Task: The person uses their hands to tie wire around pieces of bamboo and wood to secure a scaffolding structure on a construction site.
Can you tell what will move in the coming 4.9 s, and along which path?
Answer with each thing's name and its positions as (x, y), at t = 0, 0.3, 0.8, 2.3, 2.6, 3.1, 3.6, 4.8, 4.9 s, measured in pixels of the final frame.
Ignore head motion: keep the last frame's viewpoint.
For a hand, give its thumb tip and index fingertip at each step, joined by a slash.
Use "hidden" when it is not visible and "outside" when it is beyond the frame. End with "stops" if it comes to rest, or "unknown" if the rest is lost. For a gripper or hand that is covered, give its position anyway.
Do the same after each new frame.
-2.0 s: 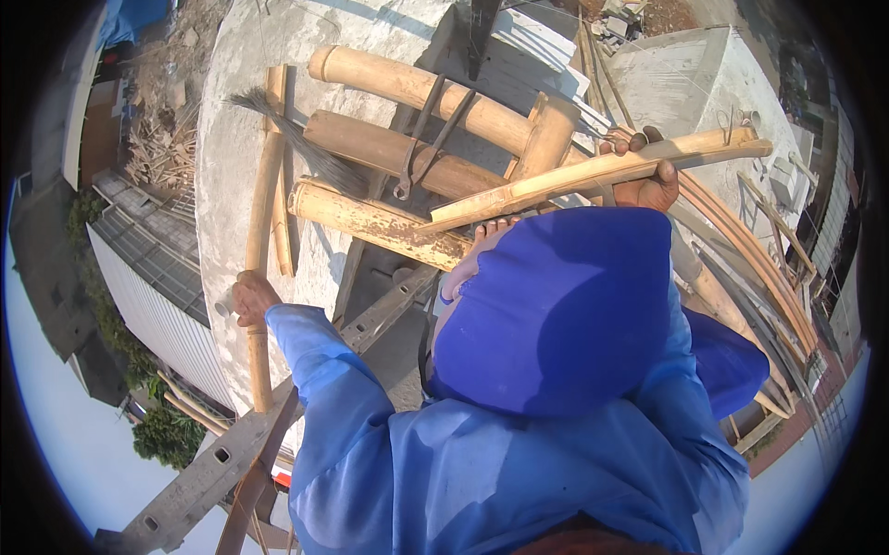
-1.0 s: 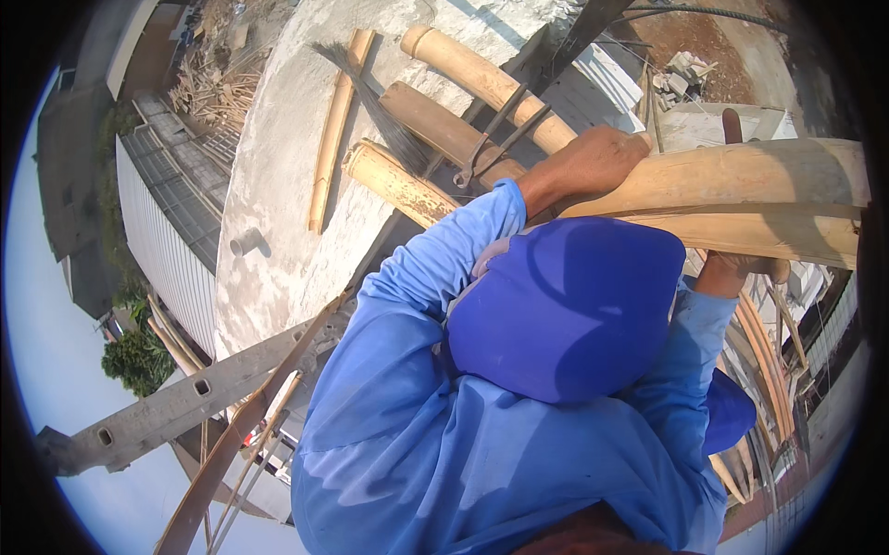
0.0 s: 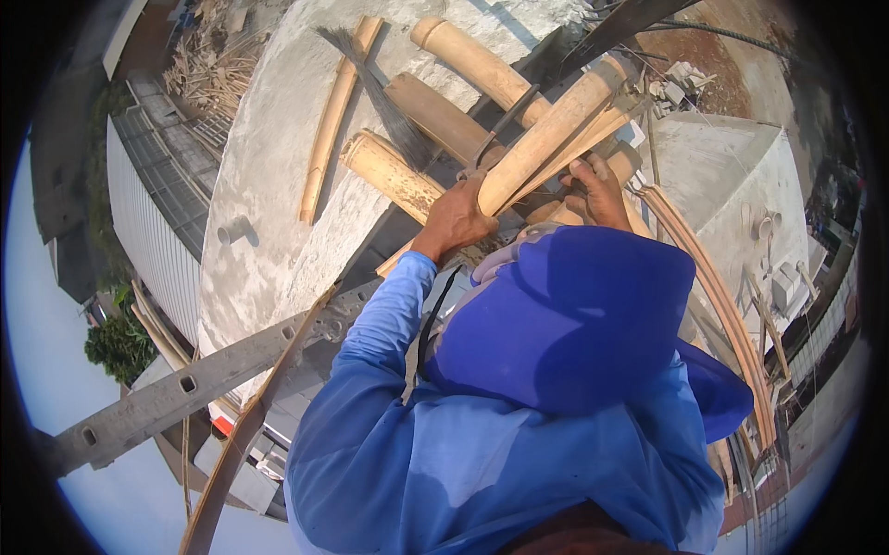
rounded bamboo slat: (535, 148) (519, 172) (615, 184) stops
split bamboo slat: (572, 150) (555, 167) (606, 143) stops
bundle of tie wire: (385, 107) (385, 107) (388, 99) (560, 102) (554, 100) stops
left hand: (493, 225)/(486, 176) (506, 219)/(486, 177) (373, 130)/(371, 133) (521, 143)/(511, 152) (514, 140)/(506, 150) (505, 136)/(499, 149) (506, 139)/(502, 144) (481, 128)/(487, 141) (474, 121)/(482, 134)
right hand: (576, 163)/(577, 149) (597, 174)/(600, 160) (656, 137)/(653, 126) (532, 124)/(525, 116) (530, 127)/(523, 116) (524, 131)/(524, 108) (524, 133)/(532, 105) (515, 132)/(509, 115) (514, 136)/(507, 118)

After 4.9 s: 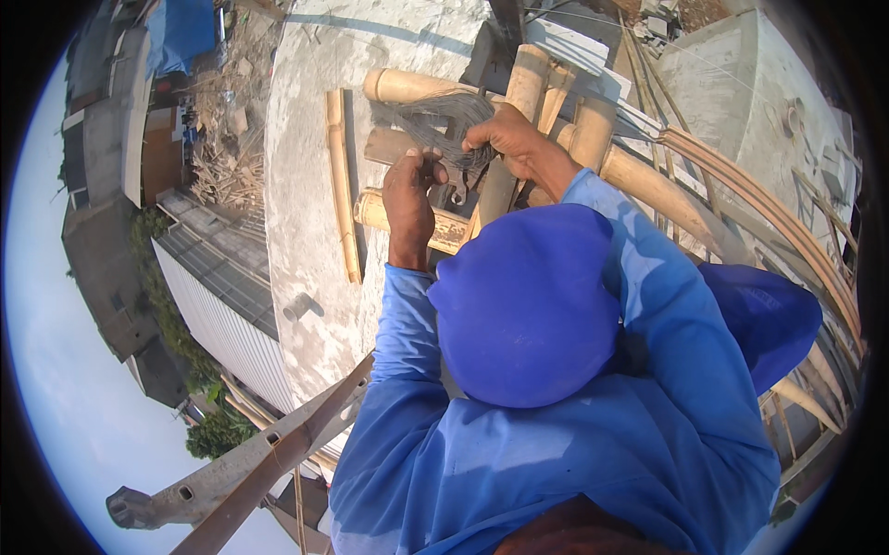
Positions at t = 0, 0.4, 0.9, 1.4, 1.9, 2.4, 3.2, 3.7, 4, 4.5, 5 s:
bundle of tie wire: (447, 111) (457, 115) (481, 111) (489, 112) (487, 109) (511, 72) (414, 63) (429, 84) (473, 70) stops
length of tie wire strands: hidden hidden hidden hidden hidden (415, 124) hidden (385, 91) (427, 69) (510, 155) (528, 172)
left hand: (423, 152)/(437, 159) (433, 152)/(447, 161) (452, 167)/(448, 176) (454, 169)/(451, 175) (428, 155)/(429, 162) (416, 128)/(407, 145) unknown
right hand: (470, 146)/(462, 133) (471, 147)/(459, 136) (447, 158)/(436, 134) (444, 155)/(435, 134) (437, 138)/(437, 137) (422, 119)/(420, 128) (388, 105)/(396, 115) (437, 110)/(435, 103) (436, 75)/(429, 108) (611, 82)/(593, 99) (579, 95)/(572, 106)

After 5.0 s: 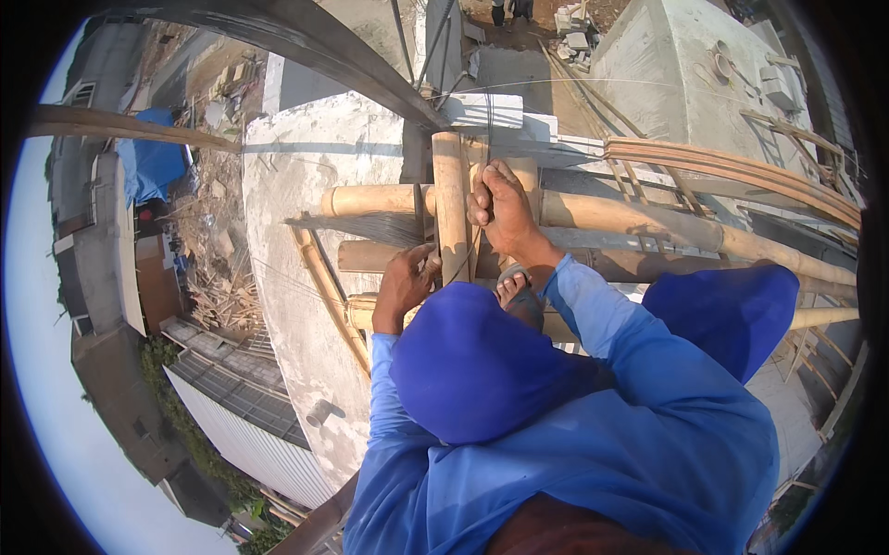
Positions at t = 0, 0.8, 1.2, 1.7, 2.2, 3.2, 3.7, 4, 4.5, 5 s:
length of tie wire strands: (469, 250) (472, 145) (473, 136) (479, 130) (484, 125) (523, 141) (540, 149) (429, 123) (442, 120) (443, 101)
left hand: (434, 252)/(427, 244) (481, 76)/(473, 83) (473, 88)/(477, 72) (503, 86)/(499, 80) (506, 74)/(524, 73) (536, 87)/(533, 78) (484, 221)/(482, 212) (282, 199)/(280, 190) (274, 200)/(270, 187) (264, 200)/(264, 186)
right hand: (488, 167)/(486, 180) (483, 175)/(473, 185) (485, 155)/(475, 161) (486, 128)/(479, 130) (487, 130)/(483, 128) (490, 117)/(489, 117) (607, 76)/(604, 75) (623, 79)/(623, 77) (653, 67)/(651, 66) (670, 44)/(667, 40)

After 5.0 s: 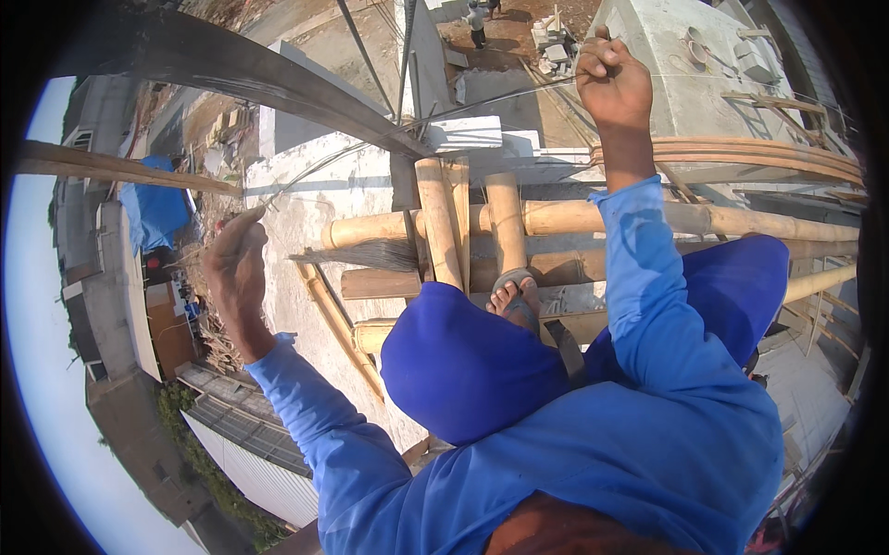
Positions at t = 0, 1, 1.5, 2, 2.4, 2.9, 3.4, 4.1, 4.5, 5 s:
length of tie wire strands: (410, 128) (461, 183) (489, 154) (707, 145) (768, 337) (823, 440) hidden (816, 376) (800, 354) (787, 368)
left hand: (265, 229)/(264, 217) (341, 316)/(348, 301) (368, 262)/(378, 253) (455, 299)/(468, 305) (595, 430)/(583, 396) (786, 495)/(764, 480) (804, 481)/(779, 454) (768, 444)/(743, 423) (734, 462)/(709, 449) (710, 457)/(706, 440)
right hand: (618, 38)/(612, 35) (630, 44)/(622, 43) (642, 28)/(633, 26) unknown

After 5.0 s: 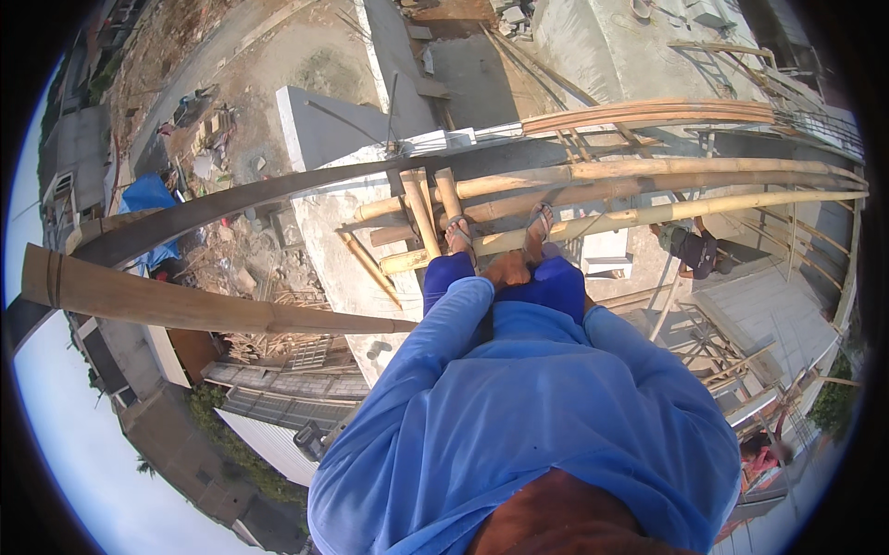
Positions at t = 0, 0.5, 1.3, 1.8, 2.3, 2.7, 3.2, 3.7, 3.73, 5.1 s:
length of tie wire strands: (567, 243) (556, 239) (521, 228) (472, 299) (483, 370) (471, 353) (465, 344) (450, 319) (450, 318) (541, 257)
black phone: hidden hidden (638, 284) (489, 209) (421, 240) (361, 249) hidden hidden hidden hidden
left hand: (522, 276)/(524, 272) (530, 280)/(530, 270) (498, 269)/(497, 265) (463, 361)/(465, 359) (500, 409)/(504, 408) (487, 387)/(492, 387) (467, 368)/(473, 368) (446, 341)/(450, 341) (446, 339)/(449, 339) (504, 305)/(509, 310)
right hand: (542, 282)/(535, 270) (551, 290)/(544, 278) (639, 286)/(636, 273) (483, 207)/(482, 200) (417, 241)/(419, 229) (381, 260)/(386, 248) (558, 290)/(549, 283) (558, 288)/(552, 276) (558, 290)/(552, 278) (581, 169)/(573, 167)

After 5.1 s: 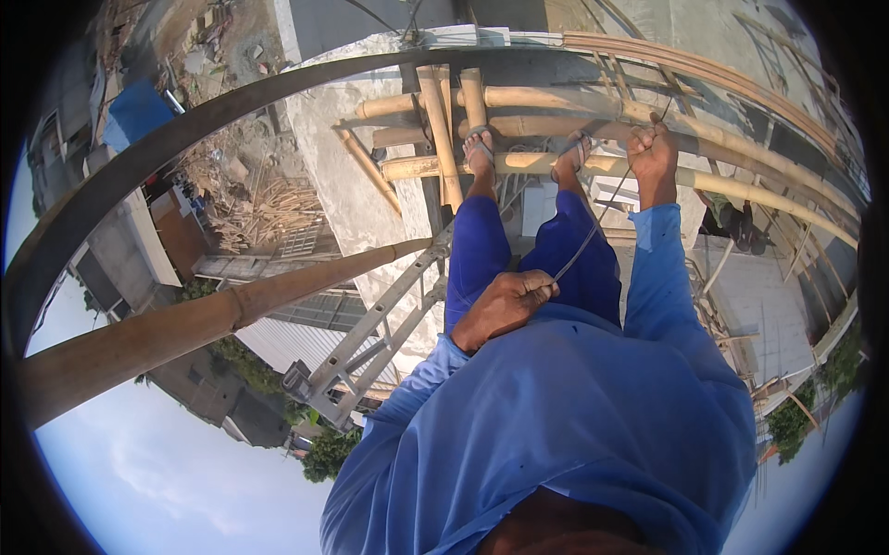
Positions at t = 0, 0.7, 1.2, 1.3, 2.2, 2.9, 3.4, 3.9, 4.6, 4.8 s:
length of tie wire strands: (597, 225) (631, 196) (649, 237) (660, 217) (686, 327) (731, 375) (722, 381) (692, 281) (622, 299) (620, 281)
left hand: (547, 288)/(550, 290) (541, 209)/(539, 208) (552, 232)/(559, 225) (529, 190)/(530, 185) (527, 267)/(528, 264) (518, 198)/(517, 202) (487, 197)/(490, 200) (511, 219)/(515, 217) (496, 291)/(496, 284) (491, 266)/(494, 261)
right hand: (659, 122)/(650, 116) (723, 185)/(723, 184) (752, 252)/(755, 249) (754, 256)/(758, 250) (769, 361)/(775, 355) unknown

